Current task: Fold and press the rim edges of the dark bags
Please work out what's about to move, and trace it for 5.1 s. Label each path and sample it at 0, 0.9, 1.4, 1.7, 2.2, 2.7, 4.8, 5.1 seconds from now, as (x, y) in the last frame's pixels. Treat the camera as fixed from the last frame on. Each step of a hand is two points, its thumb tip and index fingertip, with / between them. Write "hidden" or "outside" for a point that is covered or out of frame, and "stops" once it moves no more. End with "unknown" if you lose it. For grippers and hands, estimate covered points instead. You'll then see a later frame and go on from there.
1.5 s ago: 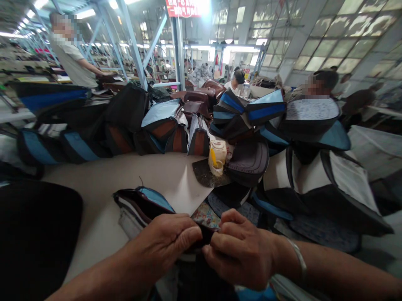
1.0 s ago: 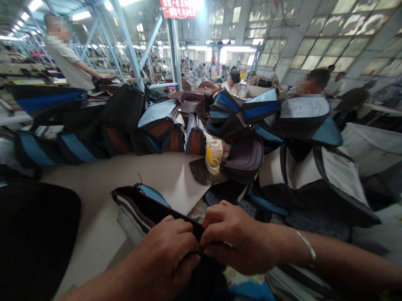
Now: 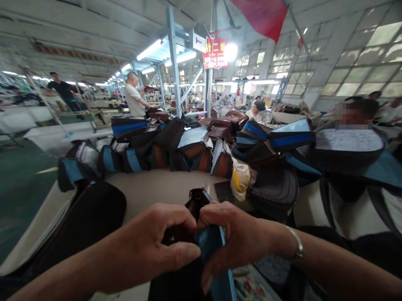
dark bag with blue panel: (195, 251) (203, 257) (205, 251) (203, 248) (207, 254) (209, 255) (157, 225) (154, 226)
left hand: (192, 248)/(194, 243) (199, 247)/(196, 252) (192, 235)/(199, 247) (197, 231)/(189, 254) (199, 249)/(191, 266) (199, 250)/(188, 266) (182, 200)/(178, 213) (193, 247)/(186, 234)
right hand: outside/(209, 242) (208, 250)/(210, 243) (208, 238)/(207, 233) (211, 242)/(208, 247) (221, 249)/(205, 236) (205, 251)/(220, 250) unknown

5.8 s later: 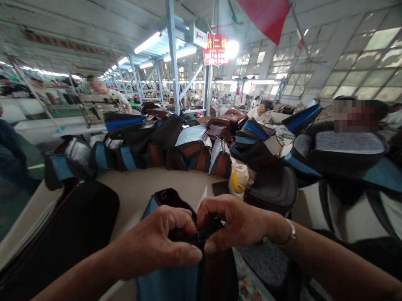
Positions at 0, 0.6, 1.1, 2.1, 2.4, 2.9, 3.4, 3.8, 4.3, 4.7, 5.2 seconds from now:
dark bag with blue panel: (187, 259) (192, 256) (193, 258) (186, 259) (198, 260) (198, 253) (177, 265) (185, 267) (191, 265) stops
left hand: (203, 256)/(189, 252) (195, 251)/(195, 254) (202, 248)/(193, 255) (203, 261)/(192, 276) (201, 263)/(194, 279) (173, 221)/(171, 234) (181, 247)/(177, 247) (187, 260)/(181, 271) (182, 256)/(181, 271) (185, 251)/(182, 272) (191, 249)/(176, 280)
right hand: (209, 263)/(203, 232) (211, 255)/(207, 235) (213, 250)/(210, 243) (218, 278)/(217, 276) (217, 258)/(218, 262) (203, 270)/(198, 226) outside/(184, 236) outside/(190, 233) (195, 251)/(194, 245) (198, 246)/(195, 244) (202, 271)/(202, 269)

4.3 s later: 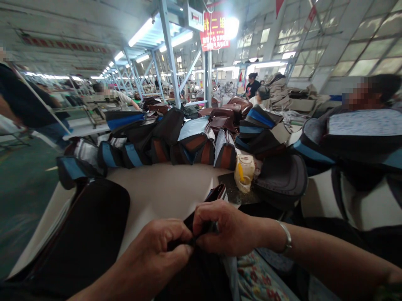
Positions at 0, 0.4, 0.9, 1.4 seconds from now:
dark bag with blue panel: (198, 259) (197, 258) (196, 259) (209, 264)
left hand: (189, 251)/(189, 265) (192, 245)/(190, 264) (197, 243)/(184, 272) (197, 261)/(189, 280)
right hand: (202, 245)/(200, 240) (204, 240)/(201, 238) (210, 265)/(209, 262) (206, 264)/(210, 263)

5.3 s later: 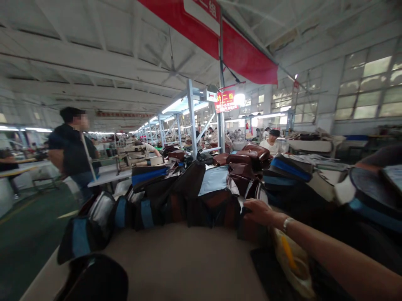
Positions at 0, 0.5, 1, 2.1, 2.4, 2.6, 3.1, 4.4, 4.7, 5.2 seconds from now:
dark bag with gray patterned panel: (252, 217) outside hidden hidden hidden hidden hidden hidden hidden hidden
right hand: (243, 214)/(247, 212) (264, 293)/(270, 280) unknown

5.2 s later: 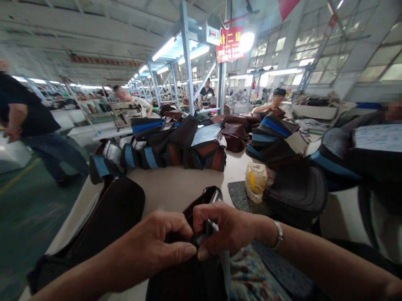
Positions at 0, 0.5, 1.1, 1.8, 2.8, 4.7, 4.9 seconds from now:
dark bag with gray patterned panel: (192, 255) (196, 253) (199, 252) (201, 252) (206, 254) (163, 219) (166, 220)
left hand: (195, 251)/(191, 255) (192, 253)/(189, 257) (189, 256)/(186, 261) (189, 254)/(189, 263) (201, 261)/(190, 278) (183, 235)/(184, 218) (200, 229)/(197, 214)
right hand: (203, 276)/(202, 238) (201, 266)/(202, 241) (204, 263)/(203, 243) (209, 256)/(205, 243) (220, 281)/(213, 276) (178, 219)/(174, 216) (199, 220)/(199, 223)

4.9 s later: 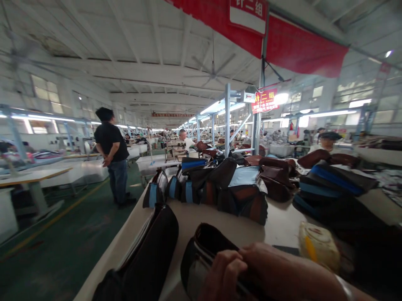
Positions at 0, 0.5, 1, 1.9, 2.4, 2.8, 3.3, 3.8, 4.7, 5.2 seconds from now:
dark bag with gray patterned panel: (214, 268) (228, 274) (236, 284) outside outside outside outside outside outside outside
left hand: (252, 297)/(247, 272) outside outside outside outside outside outside outside outside (248, 280)/(246, 298)
right hand: (249, 283)/(248, 287) outside outside outside outside outside outside outside outside (275, 297)/(276, 299)

